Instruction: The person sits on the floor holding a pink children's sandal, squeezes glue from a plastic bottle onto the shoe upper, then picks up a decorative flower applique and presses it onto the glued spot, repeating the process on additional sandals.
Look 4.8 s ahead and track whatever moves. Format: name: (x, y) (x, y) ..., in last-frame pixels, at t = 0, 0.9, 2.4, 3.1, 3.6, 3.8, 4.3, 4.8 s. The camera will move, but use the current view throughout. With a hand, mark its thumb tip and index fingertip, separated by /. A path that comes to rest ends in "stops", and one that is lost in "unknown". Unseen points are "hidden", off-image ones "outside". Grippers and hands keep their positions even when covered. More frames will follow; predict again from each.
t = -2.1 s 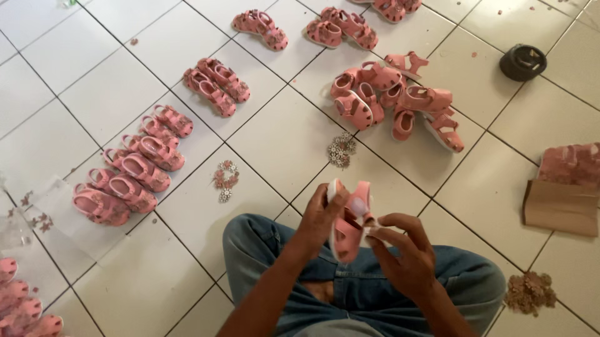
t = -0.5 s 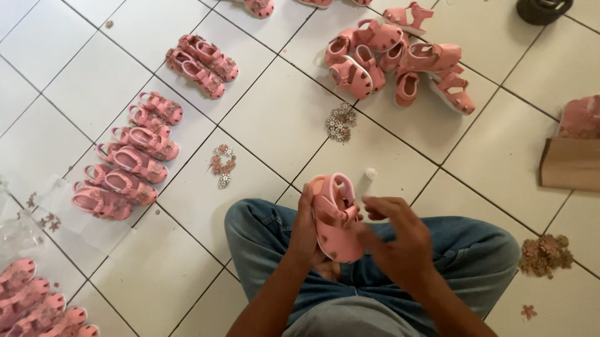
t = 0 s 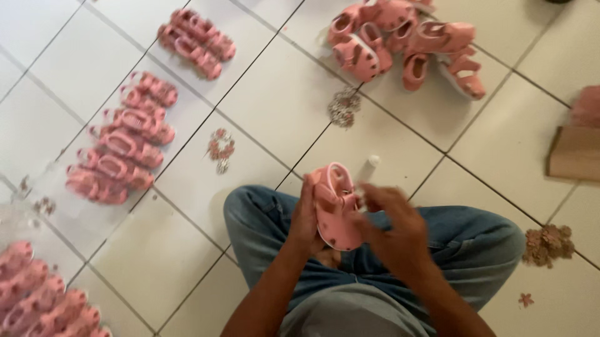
pink children's sandal: (337, 208) (306, 196) (317, 180) (321, 182) (320, 181) (320, 181) (311, 182) (296, 185)
white plastic glue bottle: (370, 167) (376, 166) (393, 228) (396, 231) (395, 230) (395, 228) (404, 195) (377, 161)
left hand: (303, 178)/(340, 181) (281, 179)/(311, 171) (287, 168)/(314, 157) (291, 170)/(318, 160) (290, 171)/(317, 160) (290, 169)/(317, 159) (284, 171)/(315, 163) (270, 177)/(300, 169)
right hand: (356, 215)/(365, 185) (363, 170)/(383, 154) (384, 235)/(391, 215) (388, 237)/(395, 220) (385, 235)/(391, 216) (385, 235)/(392, 218) (397, 202)/(404, 187) (371, 153)/(381, 147)

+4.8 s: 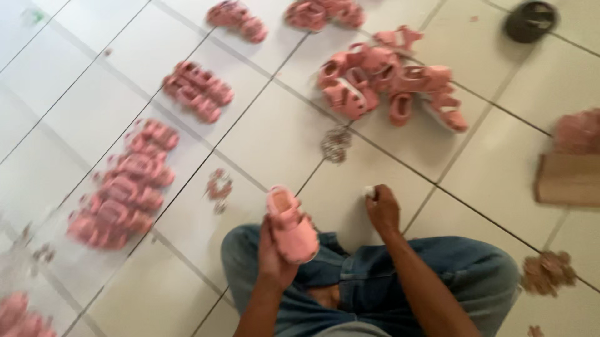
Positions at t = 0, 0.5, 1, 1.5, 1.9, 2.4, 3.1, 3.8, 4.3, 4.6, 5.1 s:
pink children's sandal: (292, 226) (280, 219) (307, 197) (321, 194) (320, 199) (350, 221) (342, 220) (337, 224) (336, 224) (338, 225) (348, 240)
brownish-pink flower applique: hidden hidden hidden hidden (572, 269) (517, 236) (358, 255) (350, 249) (351, 249) (355, 250) (354, 265)
left hand: (266, 219)/(294, 209) (276, 192)/(296, 190) (318, 169)/(328, 177) (339, 167)/(344, 180) (331, 171)/(338, 178) (336, 203)/(360, 201) (314, 209)/(346, 204) (306, 213)/(336, 206) (306, 216)/(335, 208) (308, 218)/(334, 211) (325, 218)/(355, 221)
right hand: (364, 189)/(372, 183) (407, 214)/(414, 203) (557, 283)/(563, 285) (563, 260)/(577, 258) (570, 262)/(569, 262) (529, 240)/(518, 233) (371, 259)/(367, 256) (357, 253)/(361, 255) (359, 251)/(362, 254) (360, 249)/(363, 256) (360, 266)/(358, 242)

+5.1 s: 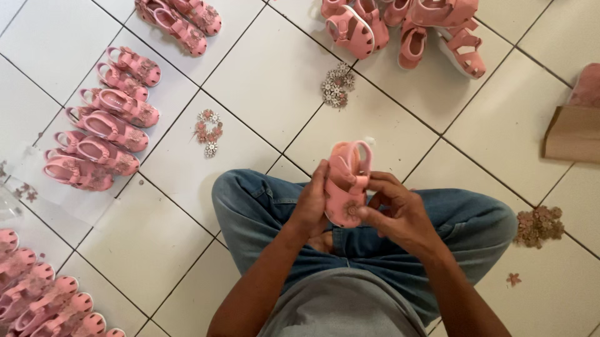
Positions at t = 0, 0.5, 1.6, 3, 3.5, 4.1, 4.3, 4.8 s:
pink children's sandal: (346, 185) (360, 204) (357, 202) (309, 177) (319, 190) stops
white plastic glue bottle: (368, 143) (368, 143) (368, 143) (388, 162) (402, 193) (394, 198) stops
brownish-pink flower applique: (352, 210) (356, 231) (351, 230) (335, 189) hidden hidden hidden hidden
left hand: (322, 162)/(354, 167) (342, 175)/(360, 191) (340, 173)/(362, 187) (284, 169)/(291, 158) (301, 181)/(300, 174) (299, 182)/(300, 175) stops
right hand: (358, 210)/(357, 187) (349, 233)/(347, 229) (348, 231)/(348, 230) (385, 163)/(383, 154) (394, 201)/(401, 182) (384, 207)/(392, 188) stops

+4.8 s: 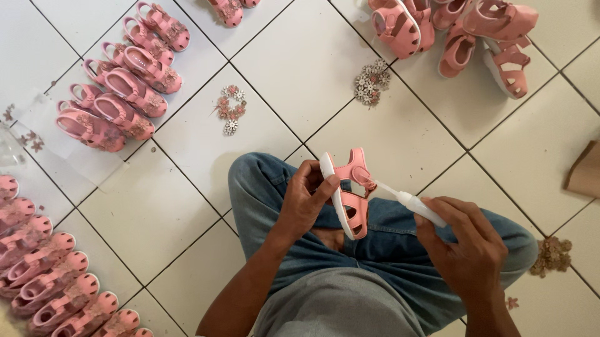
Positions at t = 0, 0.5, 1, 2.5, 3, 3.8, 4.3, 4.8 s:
pink children's sandal: (349, 193) (348, 194) (348, 193) (320, 187) (361, 168) (377, 166) (374, 186) (384, 199)
white plastic glue bottle: (423, 210) (424, 209) (423, 210) (401, 150) stops
brownish-pink flower applique: hidden hidden hidden hidden (362, 194) (377, 195) (380, 207) hidden
brownish-pink flower applique: hidden hidden hidden hidden hidden hidden (597, 255) (476, 201)
left hand: (334, 179)/(332, 173) (333, 179)/(332, 174) (333, 177)/(331, 174) (299, 166)/(309, 162) (392, 140)/(397, 141) (401, 136)/(406, 139) (390, 152)/(398, 156) (371, 176)/(373, 179)
right hand: (416, 218)/(430, 201) (419, 215)/(432, 200) (419, 215)/(432, 200) (470, 166)/(485, 157) (556, 266)/(555, 271) (567, 242)/(576, 246) outside (487, 209)/(478, 201)

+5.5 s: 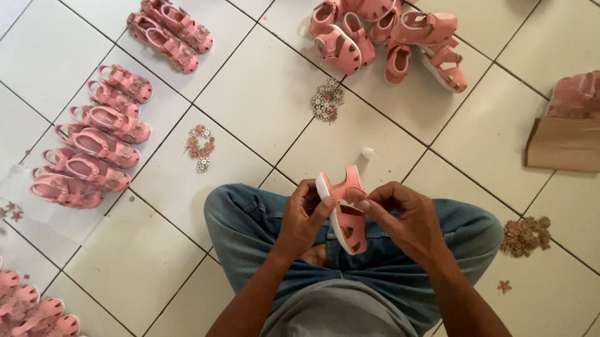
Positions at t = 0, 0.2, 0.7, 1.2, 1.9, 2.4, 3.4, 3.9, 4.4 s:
pink children's sandal: (343, 211) (344, 211) (344, 210) (342, 213) (345, 223) (345, 219) (347, 215) (332, 213) (327, 217)
brownish-pink flower applique: (354, 196) (355, 197) (356, 197) (356, 200) (359, 213) (360, 208) (357, 212) (334, 200) (318, 205)
left hand: (331, 200)/(329, 187) (333, 202)/(330, 188) (334, 203)/(330, 188) (334, 203)/(330, 188) (338, 213)/(333, 193) (340, 206)/(334, 192) (344, 213)/(332, 190) (318, 196)/(328, 188) (307, 188)/(328, 187)
right hand: (364, 204)/(369, 202) (364, 201)/(370, 201) (366, 200)/(372, 201) (371, 202)/(378, 205) (356, 213)/(351, 209) (363, 216)/(358, 213) (359, 213)/(355, 208) (347, 207)/(343, 202) (337, 208)/(339, 206)

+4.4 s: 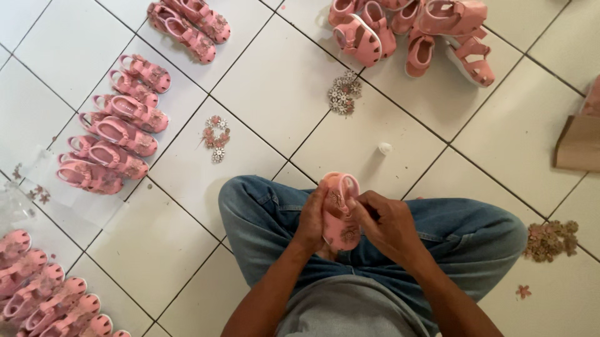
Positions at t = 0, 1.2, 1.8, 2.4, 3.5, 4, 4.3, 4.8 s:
pink children's sandal: (340, 212) (321, 187) stops
white plastic glue bottle: (382, 153) (386, 202) (389, 228) (380, 230) stops
brownish-pink flower applique: (349, 233) (324, 206) stops
left hand: (321, 181)/(343, 182) (295, 170)/(329, 171) (289, 165)/(315, 156) (291, 166)/(312, 158) stops
right hand: (351, 203)/(353, 201) (385, 206)/(388, 197) (392, 232)/(401, 214) (384, 235)/(392, 217) (389, 236)/(400, 218) (390, 234)/(399, 219) stops

